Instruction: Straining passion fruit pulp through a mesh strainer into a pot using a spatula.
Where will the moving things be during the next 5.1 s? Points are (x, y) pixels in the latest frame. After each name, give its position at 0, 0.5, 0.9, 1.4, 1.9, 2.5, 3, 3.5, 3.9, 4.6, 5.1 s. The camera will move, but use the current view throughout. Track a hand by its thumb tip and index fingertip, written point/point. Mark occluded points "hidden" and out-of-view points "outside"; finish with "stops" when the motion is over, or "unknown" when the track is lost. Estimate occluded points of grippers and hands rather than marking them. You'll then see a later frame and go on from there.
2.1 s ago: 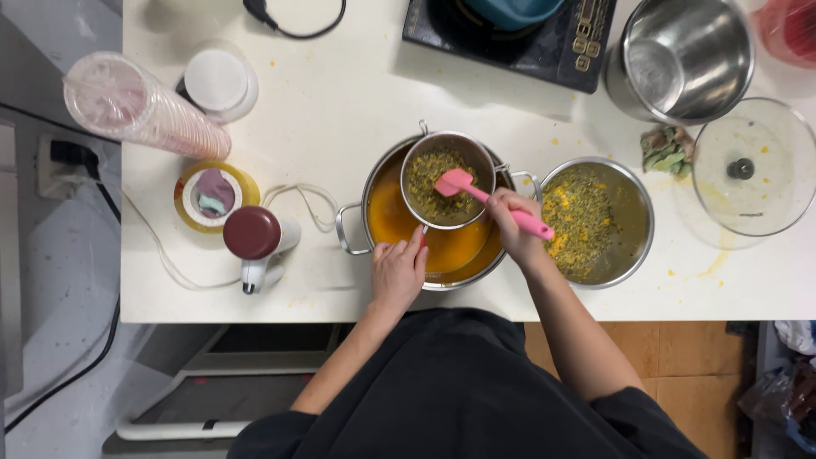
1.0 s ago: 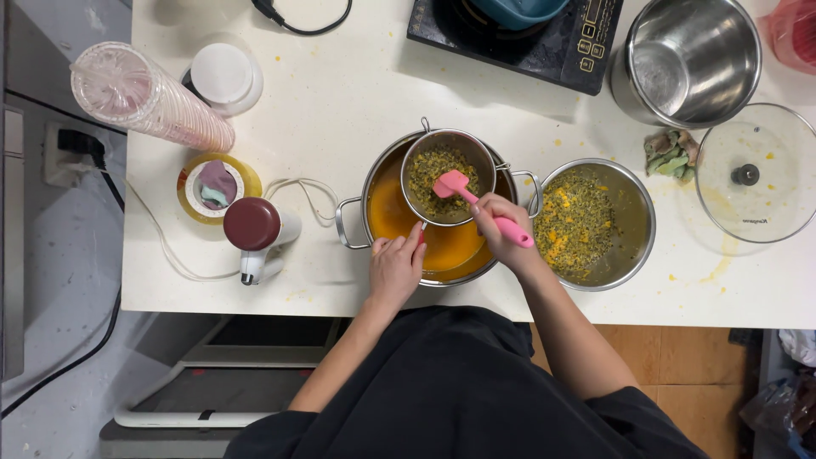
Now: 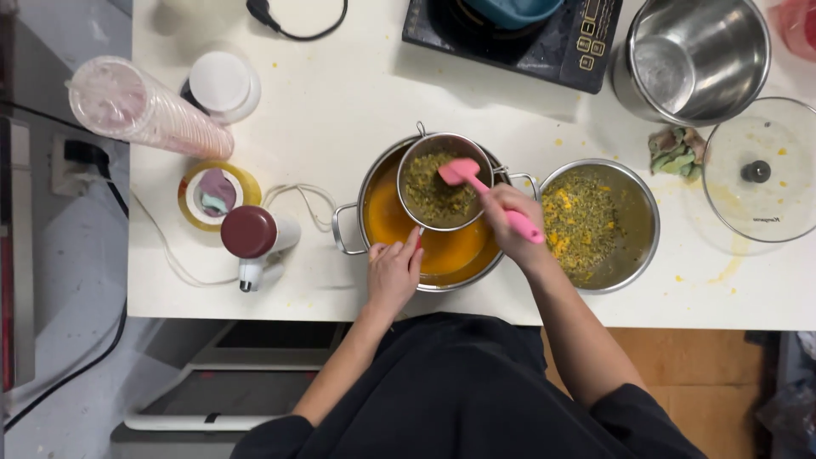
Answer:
pink silicone spatula: (491, 196) (483, 218) (487, 209) (490, 210) (490, 217) (486, 219) (490, 213) (477, 208) (492, 217) (484, 213) (482, 190)
right hand: (482, 201)/(488, 217) (481, 215)/(486, 235) (484, 207)/(489, 229) (490, 204)/(495, 228) (484, 215)/(491, 235) (479, 209)/(487, 231) (483, 207)/(483, 223) (472, 214)/(479, 234) (487, 203)/(490, 228) (478, 209)/(488, 232) (470, 188)/(481, 207)

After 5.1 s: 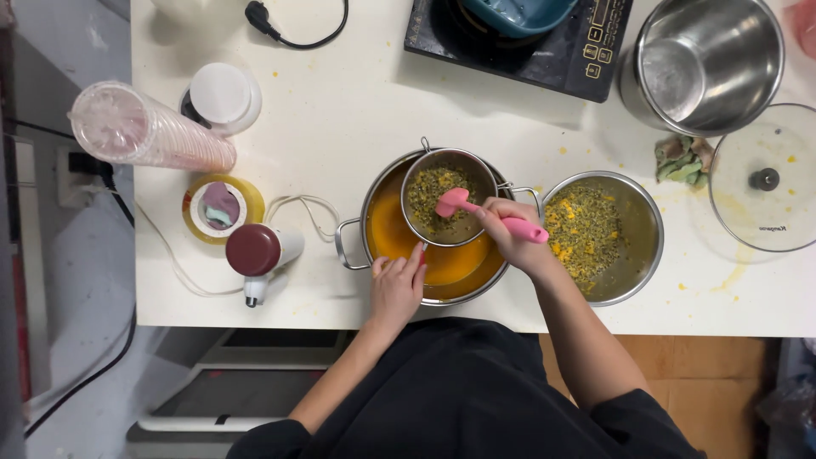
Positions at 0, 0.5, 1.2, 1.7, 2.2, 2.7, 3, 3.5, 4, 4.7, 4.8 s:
pink silicone spatula: (491, 215) (497, 219) (497, 236) (498, 239) (498, 243) (498, 244) (499, 238) (506, 241) (507, 234) (505, 234) (498, 230)
right hand: (479, 214)/(490, 232) (491, 219)/(496, 237) (490, 231)/(497, 255) (492, 234)/(499, 257) (493, 236)/(497, 258) (491, 236)/(497, 255) (492, 230)/(500, 252) (501, 231)/(504, 253) (501, 229)/(503, 250) (503, 217)/(500, 240) (498, 220)/(496, 243)

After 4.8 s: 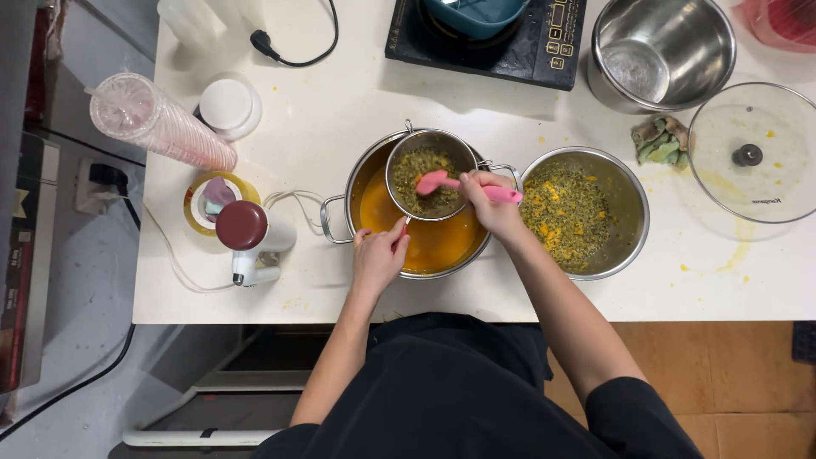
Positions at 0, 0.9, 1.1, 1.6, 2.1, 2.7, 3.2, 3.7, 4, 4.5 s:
pink silicone spatula: (469, 187) (475, 200) (482, 199) (476, 194) (464, 202) (470, 206) (480, 195) (474, 186) (480, 189) (463, 197)
left hand: (405, 237)/(406, 218) (407, 236)/(408, 217) (405, 235)/(406, 216) (406, 238)/(407, 219) (406, 238)/(407, 219) (406, 237)/(406, 218) (403, 238)/(405, 220) (405, 236)/(407, 217) (405, 239)/(404, 219) (407, 240)/(396, 242)
right hand: (467, 177)/(470, 202) (467, 193)/(477, 216) (484, 185)/(485, 211) (473, 185)/(478, 209) (457, 194)/(466, 219) (462, 201)/(469, 223) (475, 182)/(481, 208) (468, 171)/(476, 198) (478, 176)/(475, 196) (469, 219)/(464, 206)

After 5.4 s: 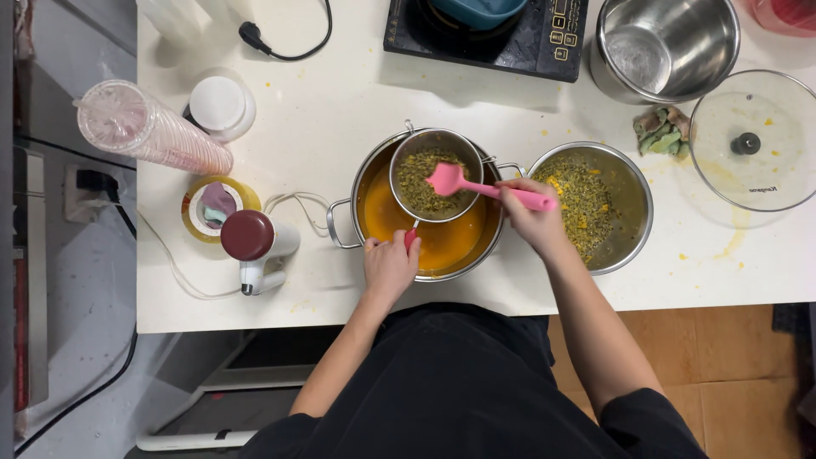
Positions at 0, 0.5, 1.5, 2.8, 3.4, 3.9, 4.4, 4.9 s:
pink silicone spatula: (492, 191) (479, 196) (481, 198) (479, 192) (499, 193) (485, 202) (476, 192) (472, 198)
right hand: (501, 192)/(493, 187) (499, 196)/(489, 190) (493, 209)/(488, 200) (493, 191)/(485, 189) (507, 193)/(499, 189) (496, 198)/(487, 195) (481, 200)/(476, 191) (479, 204)/(475, 199)

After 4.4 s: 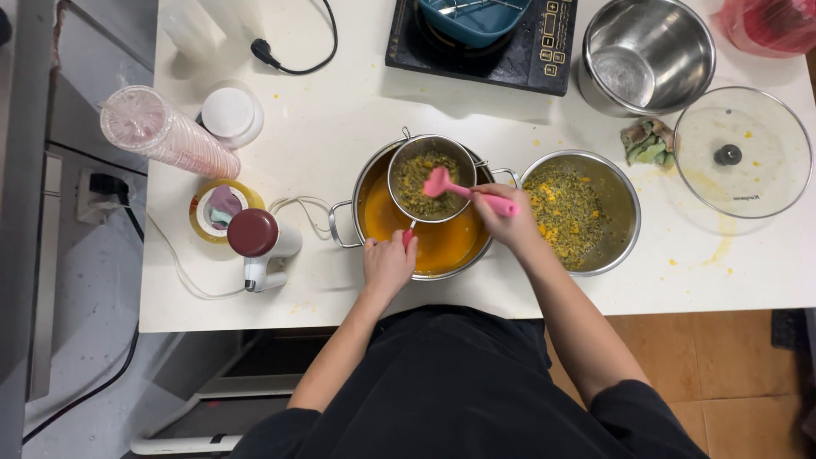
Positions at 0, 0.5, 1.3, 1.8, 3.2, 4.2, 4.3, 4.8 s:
pink silicone spatula: (471, 194) (467, 200) (466, 189) (527, 175) (510, 140) stops
mesh strainer with red handle: (432, 179) (432, 180) (432, 179) (437, 161) (438, 140) stops
left hand: (415, 239)/(404, 240) (415, 241)/(403, 239) (415, 240)/(403, 239) (416, 238)/(411, 243) (399, 229)/(381, 224) stops
right hand: (475, 200)/(470, 193) (474, 205)/(469, 201) (468, 196)/(465, 190) (548, 180)/(547, 185) (534, 128)/(543, 134) stops

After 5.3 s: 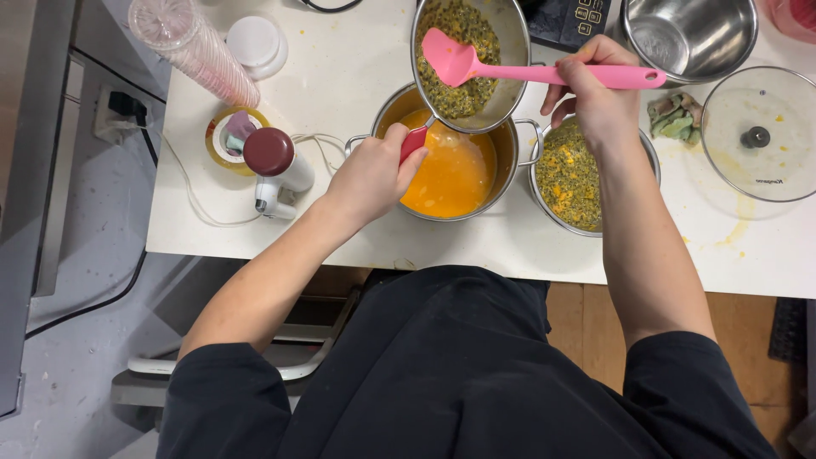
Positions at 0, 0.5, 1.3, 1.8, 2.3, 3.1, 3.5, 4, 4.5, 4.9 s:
pink silicone spatula: (538, 74) (533, 75) (528, 131) (555, 49) (547, 8) (539, 46) (541, 49) (541, 50) (542, 54) (541, 58)
mesh strainer with red handle: (471, 61) (469, 60) (457, 104) (463, 47) (460, 25) (461, 61) (461, 63) (465, 65) (468, 65) (472, 69)
left hand: (423, 153)/(403, 145) (422, 152)/(402, 147) (407, 178)/(394, 172) (398, 147)/(387, 133) (393, 127)/(379, 110) (399, 154)/(387, 144) (402, 156)/(391, 145) (407, 154)/(395, 144) (409, 154)/(398, 146) (413, 160)/(400, 150)
right hand: (564, 59)/(571, 69) (558, 61)/(566, 72) (554, 118)/(556, 127) (566, 33)/(571, 49) outside/(586, 10) (550, 28)/(550, 38) (549, 32)/(550, 46) (548, 35)/(548, 44) (547, 40)/(549, 47) (544, 46)/(549, 54)

